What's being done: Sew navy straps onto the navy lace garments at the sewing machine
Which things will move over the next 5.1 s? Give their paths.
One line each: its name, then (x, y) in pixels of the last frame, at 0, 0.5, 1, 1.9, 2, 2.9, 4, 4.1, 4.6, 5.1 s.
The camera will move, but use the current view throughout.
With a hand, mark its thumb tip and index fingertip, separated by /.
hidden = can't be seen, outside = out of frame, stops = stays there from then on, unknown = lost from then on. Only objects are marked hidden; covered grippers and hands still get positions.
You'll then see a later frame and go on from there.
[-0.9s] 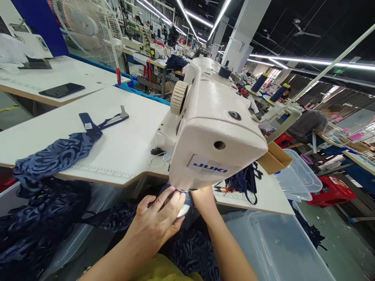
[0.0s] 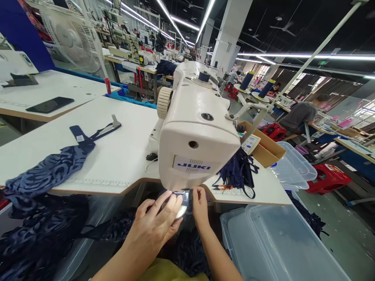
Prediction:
navy lace garment: (185, 242) (146, 234) (178, 241) (180, 245) (184, 251) (190, 237) (187, 234) (188, 234) (188, 234) (192, 236)
left hand: (180, 217)/(186, 206) (106, 230)/(116, 229) (162, 249)/(171, 224) (174, 239)/(178, 235) (179, 239)/(179, 228) (169, 215)/(183, 204) (168, 212)/(181, 199) (167, 212)/(180, 199) (170, 212)/(180, 199) (175, 219)/(181, 199)
right hand: (194, 190)/(192, 191) (153, 254)/(154, 251) (191, 206)/(180, 213) (185, 212)/(184, 223) (185, 213)/(183, 218) (188, 190)/(188, 190) (190, 187)/(188, 187) (190, 187)/(187, 188) (190, 186)/(186, 184) (190, 188)/(189, 189)

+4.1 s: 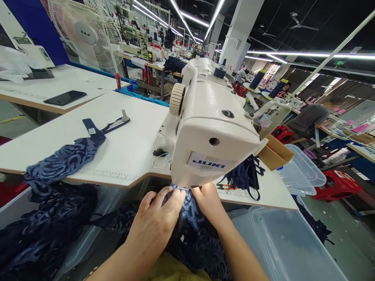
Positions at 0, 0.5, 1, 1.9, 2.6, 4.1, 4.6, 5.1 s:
navy lace garment: (193, 230) (194, 230) (198, 232) (196, 228) (196, 227) (208, 255) (205, 247) (202, 242)
navy strap: hidden hidden hidden hidden hidden hidden (242, 167) (231, 177)
left hand: (174, 207)/(187, 195) (177, 207)/(187, 195) (182, 214)/(188, 195) (178, 209)/(188, 197) (176, 210)/(186, 196) unknown
right hand: (196, 184)/(193, 185) (196, 183)/(192, 181) (196, 186)/(196, 186) (196, 186)/(197, 188) (197, 186)/(196, 187) (210, 243)/(204, 244) (241, 166)/(245, 169) (230, 178)/(226, 182)

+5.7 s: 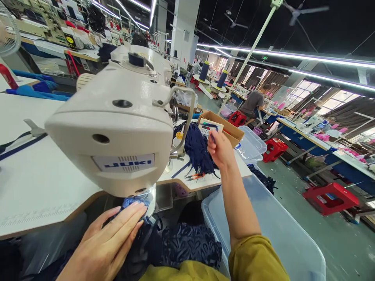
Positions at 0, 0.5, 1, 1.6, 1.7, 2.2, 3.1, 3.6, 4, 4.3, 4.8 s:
navy lace garment: (167, 244) (149, 249) (147, 250) (150, 245) (152, 245) (153, 247) (155, 242) (150, 246) (151, 249) (151, 251) (156, 247)
navy strap: (212, 137) (167, 184) (161, 188) (160, 190) (153, 196) (149, 196) hidden hidden hidden hidden hidden
left hand: (137, 231)/(146, 209) (129, 236)/(139, 215) (135, 232)/(145, 214) (138, 228)/(150, 214) (139, 225)/(149, 212) (141, 221)/(148, 207) (146, 215)/(149, 201) (145, 217)/(146, 202) (147, 218)/(148, 203) (147, 220)/(149, 205) (148, 215)/(150, 202)
right hand: (214, 130)/(212, 133) (157, 194)/(160, 190) (153, 195)/(156, 196) (154, 193)/(155, 193) (156, 187)/(157, 186) (149, 182)/(147, 181) (148, 180)/(144, 180) unknown

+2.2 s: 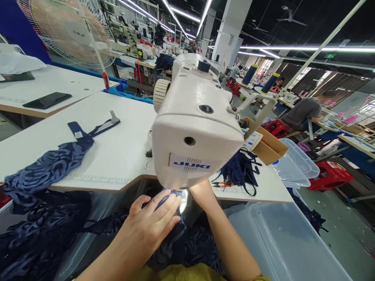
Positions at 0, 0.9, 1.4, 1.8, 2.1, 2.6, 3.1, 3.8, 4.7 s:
navy lace garment: (185, 244) (187, 239) (182, 241) (183, 244) (182, 246) (187, 244) (184, 242) (189, 225) (181, 250)
left hand: (176, 213)/(183, 201) (181, 209)/(185, 196) (180, 211)/(181, 196) (181, 212)/(183, 198) (181, 214)/(184, 200) (182, 210)/(185, 197) (181, 210)/(184, 196) (178, 214)/(186, 200) (174, 235)/(167, 234)

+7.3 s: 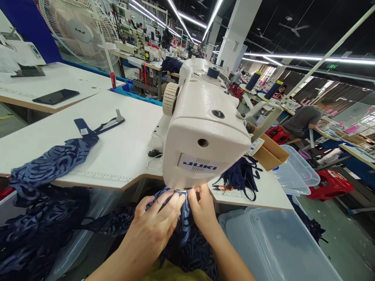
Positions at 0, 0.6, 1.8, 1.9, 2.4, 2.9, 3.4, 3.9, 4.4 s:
navy lace garment: (186, 233) (196, 219) (190, 248) (190, 248) (192, 251) (193, 248) (192, 247) (192, 245) (201, 247)
left hand: (178, 210)/(189, 199) (180, 224)/(183, 198) (166, 221)/(183, 210) (166, 221)/(182, 211) (165, 220)/(185, 206) (165, 216)/(184, 202) (162, 214)/(182, 200) (162, 215)/(181, 201) (160, 212)/(177, 196)
right hand: (191, 189)/(191, 189) (216, 197)/(220, 200) (193, 202)/(188, 190) (193, 203)/(188, 190) (190, 195)/(180, 189) (191, 191)/(180, 187) (190, 190)/(180, 186) (190, 190)/(180, 188) (190, 190)/(185, 180)

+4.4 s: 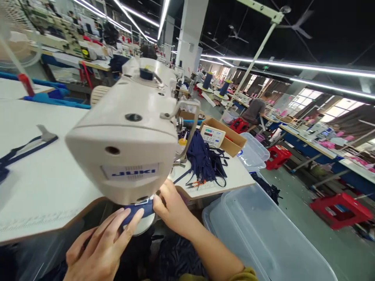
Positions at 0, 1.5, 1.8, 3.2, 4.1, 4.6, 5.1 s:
navy lace garment: (173, 254) (171, 238) hidden (139, 280) outside (153, 274) (156, 269)
left hand: (121, 237)/(139, 212) outside outside (123, 259)/(134, 246) (130, 259)/(141, 245) (142, 257)/(148, 241) (137, 253)/(142, 241)

